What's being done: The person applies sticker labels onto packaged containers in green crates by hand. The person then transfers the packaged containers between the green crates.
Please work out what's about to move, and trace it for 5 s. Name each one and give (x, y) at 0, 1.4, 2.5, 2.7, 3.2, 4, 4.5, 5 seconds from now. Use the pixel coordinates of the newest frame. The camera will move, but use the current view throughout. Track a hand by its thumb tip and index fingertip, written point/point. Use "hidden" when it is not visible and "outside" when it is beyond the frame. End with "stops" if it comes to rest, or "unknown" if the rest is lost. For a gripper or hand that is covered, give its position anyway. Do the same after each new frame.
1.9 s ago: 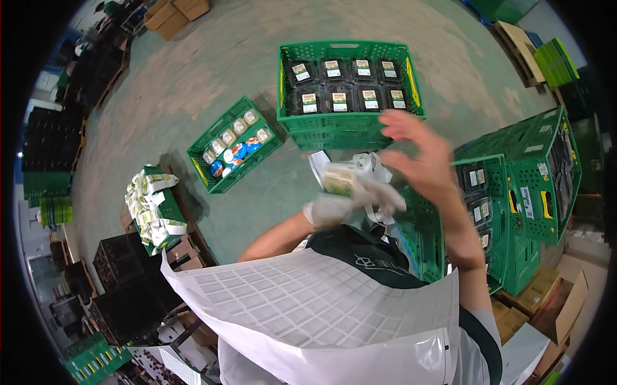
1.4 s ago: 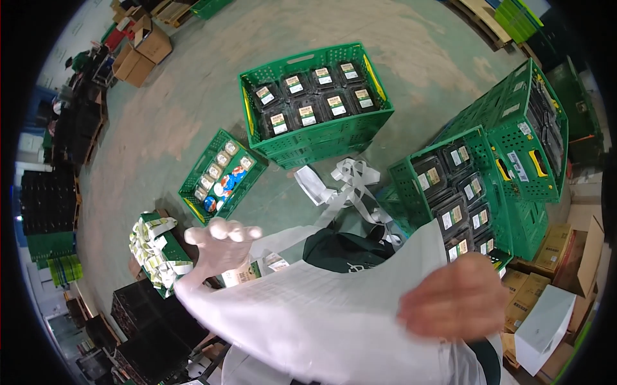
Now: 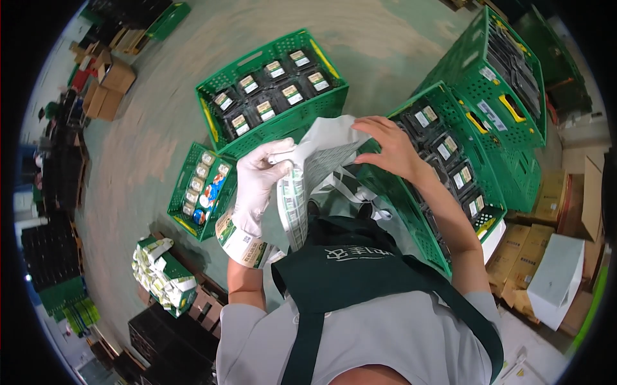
sheet of small green stickers: (318, 164) (367, 193) (340, 186) (324, 178) (303, 163) (296, 167) (283, 204) (287, 203)
long strip of product labels: (243, 245) (279, 231) (227, 227) (212, 223) (197, 191) (208, 137) (204, 172) (204, 176)
left hand: (291, 166)/(288, 143) (340, 159)/(335, 144) (275, 146)/(275, 139) (252, 139)/(251, 134) (235, 112)/(235, 109) (233, 94)/(233, 96) (212, 135)/(213, 136) (209, 141)/(210, 143)
right hand: (360, 159)/(357, 128) (417, 176)/(421, 176) (364, 143)/(372, 140) (338, 132)/(353, 131) (262, 107)/(273, 97) (288, 56)/(292, 60) (318, 82)/(323, 84) (292, 95)/(296, 92)

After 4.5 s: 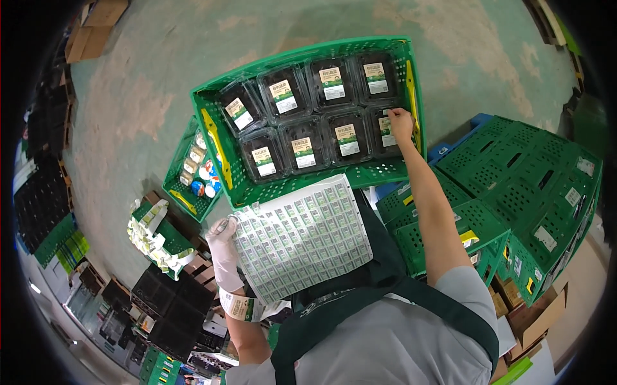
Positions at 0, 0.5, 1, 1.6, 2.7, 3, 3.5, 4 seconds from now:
sheet of small green stickers: (301, 238) (298, 237) (288, 243) (273, 251) (260, 243) (275, 229) (273, 229) (276, 223)
long strip of product labels: (243, 306) (244, 308) (245, 312) (235, 311) (228, 281) (235, 275) (234, 275) (231, 267)
left hand: (234, 219)/(235, 219) (230, 227)/(231, 227) (228, 239)/(231, 239) (227, 246)/(229, 245) (232, 216)/(238, 212) (233, 213)/(241, 210) (238, 215)/(245, 216) (242, 205)/(249, 206)
right hand: (388, 110)/(392, 112) (346, 121)/(354, 116) (303, 131)/(308, 125) (270, 137)/(265, 132) (237, 222)/(234, 216) (222, 168)/(225, 166) (248, 86)/(257, 81) (299, 73)/(311, 65)

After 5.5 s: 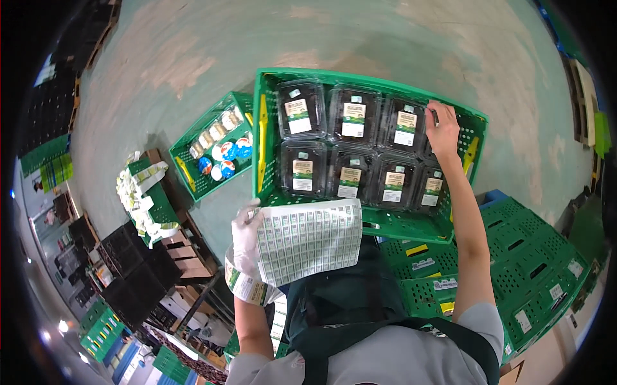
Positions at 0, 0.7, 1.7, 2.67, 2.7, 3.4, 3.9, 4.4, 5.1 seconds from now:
sheet of small green stickers: (308, 241) (309, 213) (370, 237) (368, 238) (368, 237) (370, 236) (369, 238) (354, 241) (370, 243)
long strip of product labels: (248, 287) (252, 232) (325, 245) (319, 253) (317, 253) (308, 252) (298, 249) (281, 243) (292, 247)
green crate of black containers: (368, 152) (362, 146) (367, 165) (357, 169) (356, 169) (347, 173) (348, 170) (381, 167) (366, 160)
left hand: (262, 214)/(264, 212) (292, 183)/(287, 179) (364, 219)/(368, 218) (364, 224)/(365, 223) (363, 224)/(364, 223) (362, 225)/(363, 221) (360, 224)/(358, 221) (357, 223)/(355, 219) (356, 220)/(356, 216)
right hand: (429, 111)/(431, 105) (437, 95)/(439, 89) (321, 115)/(308, 108) (321, 130)/(306, 118) (319, 130)/(305, 118) (339, 125)/(322, 122) (334, 124)/(323, 122) (329, 129)/(324, 123) (276, 136)/(271, 128)

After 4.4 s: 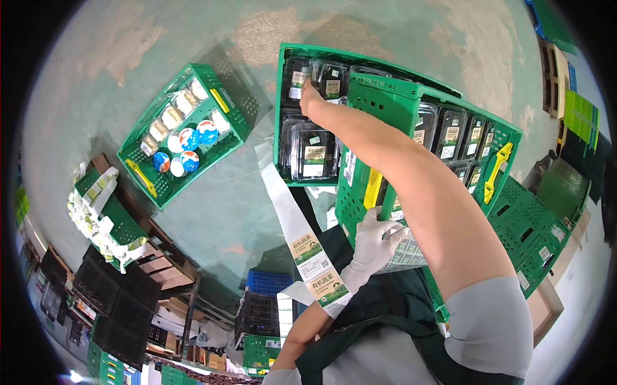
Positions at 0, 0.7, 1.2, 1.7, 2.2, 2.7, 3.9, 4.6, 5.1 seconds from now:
sheet of small green stickers: (405, 252) (420, 250) (413, 248) (331, 214) (336, 189) (319, 209) (431, 355) (439, 333) (431, 323)
long strip of product labels: (316, 269) (321, 266) (318, 254) (252, 258) (247, 237) (249, 308) (424, 376) (429, 353) (415, 362)
green crate of black containers: (429, 168) (404, 166) (409, 164) (383, 140) (383, 139) (382, 128) (397, 151) stops
left hand: (405, 232)/(401, 227) (401, 228)/(396, 221) (399, 217)/(391, 214) (295, 175)/(293, 174) (275, 159)/(275, 156) (248, 214)/(249, 187) (451, 349)/(458, 343) (459, 322)/(456, 322) (457, 316)/(450, 312)
right hand: (323, 106)/(314, 99) (301, 135)/(293, 122) (484, 160)/(490, 150) (461, 203)/(467, 213) (455, 198)/(455, 203) (446, 206)/(447, 208) (437, 350)/(441, 345) (471, 303)/(472, 300) (464, 254)/(467, 253)

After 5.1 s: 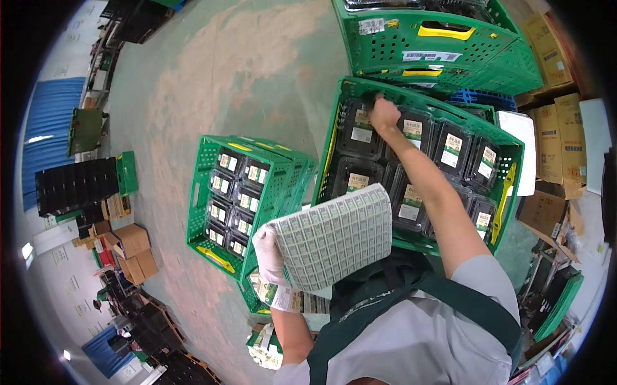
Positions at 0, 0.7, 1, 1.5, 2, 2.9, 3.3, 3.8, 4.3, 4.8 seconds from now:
sheet of small green stickers: (333, 237) (337, 230) (344, 218) (377, 219) (392, 227) (402, 261) (373, 253) (355, 250) (366, 241) (364, 244)
long strip of product labels: (282, 297) (283, 276) (279, 270) (316, 239) (319, 257) (317, 275) (302, 279) (295, 297) (300, 286) (299, 290)
left hand: (271, 224)/(283, 223) (275, 203)/(286, 202) (274, 197)/(277, 197) (374, 193)/(371, 173) (389, 207)/(388, 186) (403, 235)/(402, 222) (362, 229)/(356, 225) (329, 237)/(327, 232) (340, 227)/(337, 223) (337, 229)/(333, 226)
right hand: (372, 110)/(376, 101) (383, 190)/(380, 172) (399, 191)/(395, 174) (403, 192)/(400, 172) (421, 195)/(432, 191) (418, 235)/(423, 224) (424, 121)/(422, 127) (414, 117)/(422, 122) (453, 132)/(461, 136) (490, 145)/(491, 141)

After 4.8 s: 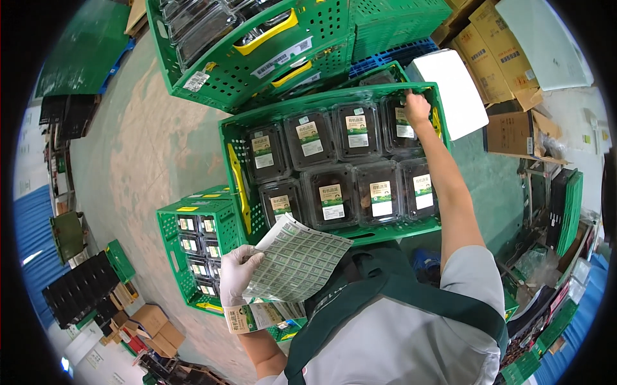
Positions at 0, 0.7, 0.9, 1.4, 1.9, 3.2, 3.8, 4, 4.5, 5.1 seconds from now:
sheet of small green stickers: (294, 260) (299, 255) (306, 254) (334, 244) (330, 253) (279, 269) (267, 286) (269, 289) (278, 319) (312, 367)
long strip of product labels: (251, 317) (254, 310) (253, 311) (269, 304) (267, 301) (250, 334) (258, 349) (260, 351) (249, 383) (230, 323)
left hand: (263, 256)/(260, 255) (270, 247)/(266, 243) (282, 244)/(277, 238) (310, 244)/(301, 219) (303, 237)/(303, 234) (234, 281)/(233, 276) (232, 305)/(230, 301) (235, 309)/(233, 305) (243, 342)/(237, 340) outside
right hand: (409, 100)/(408, 96) (419, 166)/(418, 160) (420, 160)/(421, 153) (353, 224)/(352, 215) (339, 227)/(331, 209) (379, 167)/(390, 160) (327, 172)/(335, 162) (290, 185)/(291, 176) (291, 173)/(290, 168) (392, 157)/(399, 150)

